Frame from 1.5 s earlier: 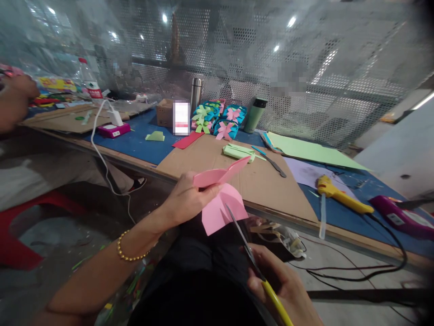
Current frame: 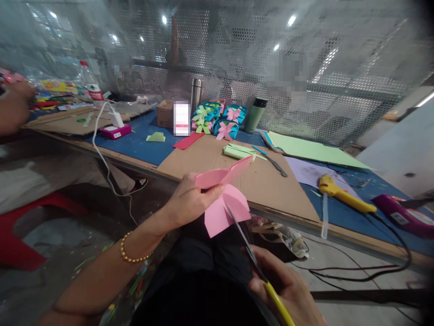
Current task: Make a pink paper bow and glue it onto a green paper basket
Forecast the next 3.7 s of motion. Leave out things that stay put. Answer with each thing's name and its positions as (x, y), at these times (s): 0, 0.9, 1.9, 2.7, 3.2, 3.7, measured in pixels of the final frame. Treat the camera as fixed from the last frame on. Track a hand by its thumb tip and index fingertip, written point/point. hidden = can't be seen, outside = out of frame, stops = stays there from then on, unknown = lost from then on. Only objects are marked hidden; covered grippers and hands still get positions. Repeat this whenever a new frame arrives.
left hand: (223, 185)/(219, 194) (229, 190)/(221, 200) (231, 192)/(229, 194) (235, 194)/(233, 192) (235, 195)/(229, 202) (235, 195)/(227, 204)
right hand: (246, 277)/(241, 254) (244, 277)/(239, 256) (244, 280)/(239, 254) (245, 283)/(236, 260) (244, 281)/(238, 260) (243, 279)/(233, 261)

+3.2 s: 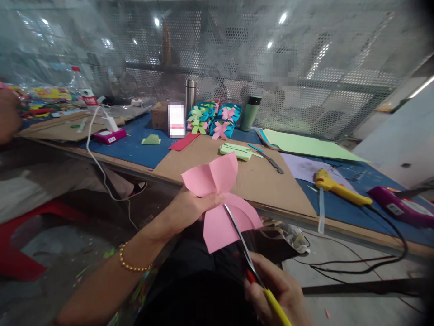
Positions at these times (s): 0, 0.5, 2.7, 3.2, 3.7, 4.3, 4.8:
pink paper bow cutout: (220, 197) (220, 197) hidden (215, 218) (209, 195) (230, 225) (198, 189)
yellow and red handled scissors: (250, 262) (249, 261) (258, 275) (260, 276) (290, 258) (295, 247) hidden
right hand: (242, 280)/(236, 259) (241, 278)/(232, 260) (253, 307)/(246, 280) (254, 310)/(246, 283) (282, 287)/(264, 250) (254, 243)/(265, 230) unknown

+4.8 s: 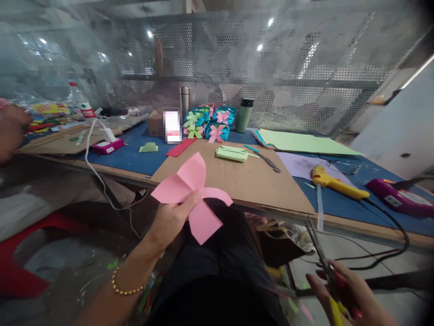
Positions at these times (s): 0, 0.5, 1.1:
pink paper bow cutout: (195, 194) (202, 191) (206, 196)
left hand: (202, 191)/(201, 191) (210, 189)/(211, 195) (213, 192)/(214, 194)

